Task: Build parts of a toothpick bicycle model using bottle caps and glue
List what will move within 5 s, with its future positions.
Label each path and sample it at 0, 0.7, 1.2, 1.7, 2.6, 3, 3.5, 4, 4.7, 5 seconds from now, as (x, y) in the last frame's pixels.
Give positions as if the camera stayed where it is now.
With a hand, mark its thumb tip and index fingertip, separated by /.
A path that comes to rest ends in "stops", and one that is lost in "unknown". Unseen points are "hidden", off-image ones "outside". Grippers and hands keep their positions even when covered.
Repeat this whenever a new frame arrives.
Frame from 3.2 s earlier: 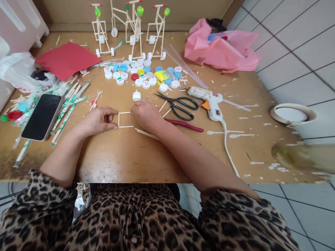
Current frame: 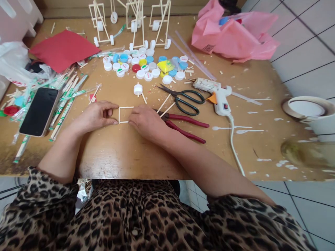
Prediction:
short wooden stick: (144, 98) (144, 98) (144, 98) (144, 98) (144, 98) (144, 98) (144, 98) (144, 98) (157, 88) (160, 89)
left hand: (117, 122)/(119, 110) (117, 122)/(120, 110) (118, 122)/(119, 110) (111, 105)/(111, 106) (105, 97)/(104, 100) (105, 97)/(106, 99) (95, 87)/(93, 89) (101, 95)/(103, 96) (107, 99)/(109, 101) (107, 99)/(109, 100)
right hand: (128, 120)/(129, 122) (129, 118)/(128, 123) (128, 119)/(128, 122) (158, 83)/(159, 92) (212, 49)/(196, 79) (181, 99)/(171, 101) (165, 116)/(159, 118) (160, 100)/(158, 103) (162, 99)/(160, 102) (168, 97)/(161, 98)

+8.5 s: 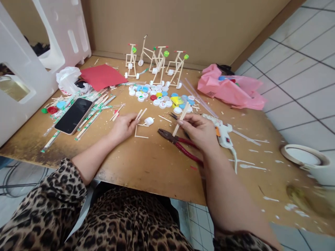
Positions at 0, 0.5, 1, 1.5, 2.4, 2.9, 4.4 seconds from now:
pair of wooden sticks: (139, 117) (142, 127) (147, 137) (147, 135) (147, 136) (148, 137) (133, 116)
pair of wooden sticks: (181, 119) (178, 133) (171, 137) (168, 137) (163, 133) (162, 131) (193, 141)
left hand: (137, 122)/(138, 122) (151, 134)/(145, 129) (152, 141)/(149, 140) (151, 141)/(151, 139) (151, 139)/(151, 141) (151, 140)/(152, 141) (140, 120)/(138, 120)
right hand: (173, 121)/(175, 121) (160, 131)/(166, 130) (158, 136)/(160, 136) (154, 136)/(157, 137) (152, 136)/(152, 136) (153, 136)/(147, 131) (191, 146)/(189, 140)

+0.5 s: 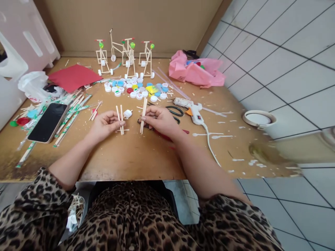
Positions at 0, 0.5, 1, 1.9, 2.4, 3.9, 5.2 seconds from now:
pair of wooden sticks: (120, 120) (128, 128) (127, 127) (128, 127) (129, 129) (110, 111) (86, 100)
pair of wooden sticks: (143, 116) (142, 121) (139, 123) (135, 120) (135, 118) (170, 123) (139, 144)
left hand: (128, 124)/(123, 120) (132, 131)/(130, 131) (131, 131)/(131, 129) (131, 130)/(132, 131) (132, 130)/(133, 131) (116, 113)/(115, 113) (94, 99)/(90, 100)
right hand: (136, 119)/(142, 118) (136, 125)/(138, 125) (133, 126)/(135, 126) (131, 126)/(131, 126) (132, 126)/(126, 122) (170, 128)/(168, 124) (148, 141)/(147, 147)

